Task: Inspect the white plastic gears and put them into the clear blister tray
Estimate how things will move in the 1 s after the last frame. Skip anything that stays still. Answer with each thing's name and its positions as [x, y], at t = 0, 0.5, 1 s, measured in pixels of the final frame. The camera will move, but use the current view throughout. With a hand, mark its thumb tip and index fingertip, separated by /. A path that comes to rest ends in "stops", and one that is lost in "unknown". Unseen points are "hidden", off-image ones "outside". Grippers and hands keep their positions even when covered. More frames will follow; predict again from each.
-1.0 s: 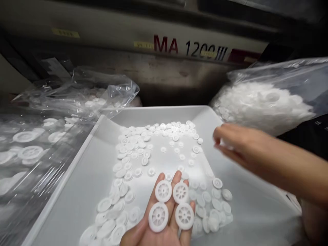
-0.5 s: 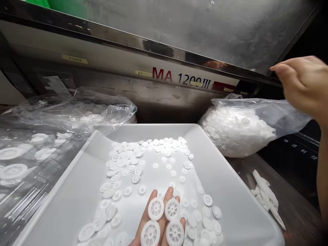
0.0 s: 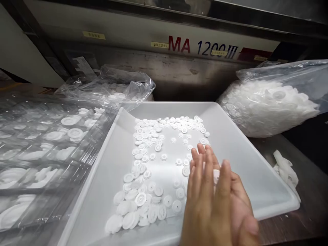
four white plastic gears: [216, 177] [211, 189] [215, 188]
left hand: [226, 193]/[224, 162] [196, 187]/[178, 159] [179, 181]/[177, 158]
right hand: [232, 166]/[211, 153] [237, 163]/[211, 145] [241, 165]/[214, 143]

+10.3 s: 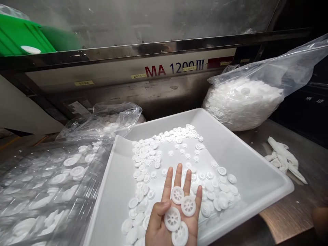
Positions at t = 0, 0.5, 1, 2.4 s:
four white plastic gears: [180, 214] [181, 211] [180, 213] [188, 207]
left hand: [169, 194]/[163, 178] [172, 196]/[166, 171] [168, 197]/[168, 169] [179, 193]/[184, 174]

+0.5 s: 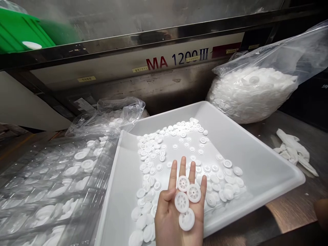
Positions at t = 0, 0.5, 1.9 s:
four white plastic gears: [187, 200] [186, 202] [194, 197]
left hand: [177, 186]/[171, 163] [174, 187]/[172, 161] [184, 184]/[189, 166]

